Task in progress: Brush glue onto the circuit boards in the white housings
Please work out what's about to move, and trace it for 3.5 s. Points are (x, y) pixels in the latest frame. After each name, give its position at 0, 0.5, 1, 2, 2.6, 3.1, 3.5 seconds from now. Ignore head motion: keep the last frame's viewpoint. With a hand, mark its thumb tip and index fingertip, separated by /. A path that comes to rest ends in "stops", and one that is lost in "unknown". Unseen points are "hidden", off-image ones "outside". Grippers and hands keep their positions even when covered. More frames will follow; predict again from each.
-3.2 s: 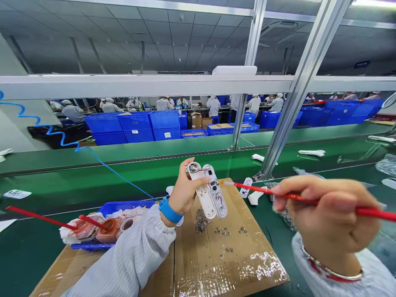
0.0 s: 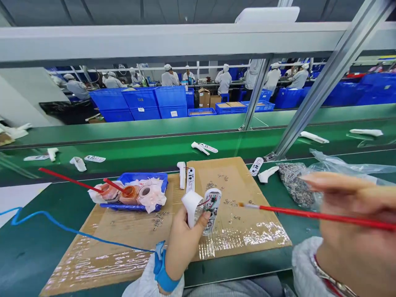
red glue brush: hidden hidden (276, 238) (218, 167) (217, 170) (219, 167) (219, 225)
white housing with circuit board: (203, 208) (199, 208) (200, 210) (184, 208) (183, 206) (185, 203) (192, 187)
left hand: (209, 209)/(203, 205) (206, 210)/(200, 205) (201, 196)/(201, 193) (177, 191)/(183, 187) (178, 192)/(183, 186) (179, 187)/(186, 184) (185, 173)/(195, 170)

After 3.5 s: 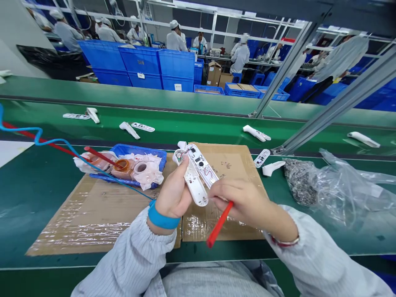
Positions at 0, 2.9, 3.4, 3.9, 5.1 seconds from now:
red glue brush: (223, 219) hidden hidden (367, 232) (379, 210)
white housing with circuit board: (196, 172) hidden (308, 120) stops
white housing with circuit board: (136, 129) (249, 125) (239, 136) (240, 138) (233, 158)
left hand: (189, 154)/(200, 153) (239, 140)/(250, 118) (239, 144)/(232, 129) (250, 133)/(230, 121) (239, 148)/(230, 139)

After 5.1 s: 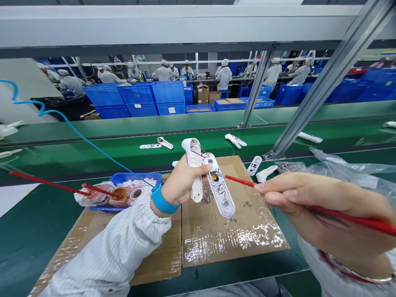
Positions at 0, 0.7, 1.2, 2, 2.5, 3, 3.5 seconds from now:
red glue brush: (303, 204) (229, 171) (217, 166) (238, 150) (228, 161) (210, 151) (213, 156)
white housing with circuit board: (207, 175) (196, 159) (171, 145) (193, 154) (196, 153) (189, 152) (188, 154)
left hand: (216, 164)/(209, 157) (200, 152)/(195, 146) (171, 139)/(166, 135) (195, 148)/(190, 144) (203, 147)/(193, 143) (196, 150)/(184, 147) (193, 151)/(183, 147)

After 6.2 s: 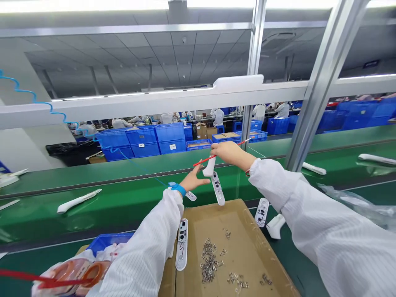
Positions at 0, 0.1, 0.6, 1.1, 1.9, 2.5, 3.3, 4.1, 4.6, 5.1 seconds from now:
red glue brush: (217, 154) (216, 153) outside hidden hidden outside (216, 219) (226, 205) (229, 210) (224, 210)
white housing with circuit board: (213, 177) (212, 182) (214, 270) (212, 280) (196, 250) (196, 252) outside outside outside outside
left hand: (212, 180)/(203, 162) (214, 181)/(206, 166) (218, 244)/(205, 214) (226, 275)/(200, 221) (203, 236)/(184, 209) (204, 238)/(184, 215) (183, 263)/(184, 237) (180, 278)/(188, 252) (195, 272)/(199, 248) (195, 279)/(202, 253)
right hand: (216, 155)/(215, 156) (216, 154)/(213, 157) (376, 188)/(326, 205) unknown

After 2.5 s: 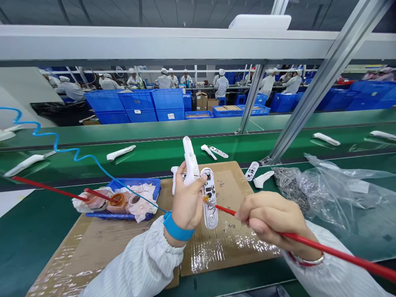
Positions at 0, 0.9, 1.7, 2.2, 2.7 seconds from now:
red glue brush: (291, 236) (212, 173) (221, 164) (225, 164) (221, 163)
white housing with circuit board: (200, 181) (187, 211) (189, 221) (199, 216) (200, 218)
left hand: (207, 174)/(189, 160) (188, 191)/(187, 178) (185, 199)/(190, 188) (197, 198)/(198, 187) (196, 201)/(201, 189)
right hand: (250, 220)/(250, 233) (210, 176)/(211, 172) (220, 172)/(221, 171) (217, 173)/(217, 171) (217, 175)/(216, 174)

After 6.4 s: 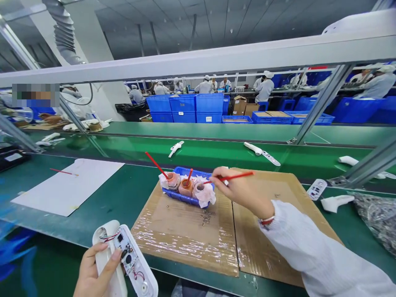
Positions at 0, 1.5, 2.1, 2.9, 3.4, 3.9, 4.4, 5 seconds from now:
red glue brush: (228, 177) (251, 233) (276, 228) (267, 243) (313, 219) (362, 194) (265, 191) (264, 200)
white housing with circuit board: (124, 260) (164, 239) (186, 232) (197, 231) (202, 230) (217, 229) (240, 189) (241, 191)
left hand: (126, 243)/(107, 244) (171, 231)/(152, 239) (187, 230)/(179, 237) (195, 225)/(185, 227) (203, 223)/(192, 224) (223, 219)/(209, 215) (251, 178)/(236, 172) (249, 180)/(237, 174)
right hand: (212, 177)/(213, 181) (230, 215)/(223, 208) (243, 221)/(236, 216) (297, 262)/(287, 257) unknown

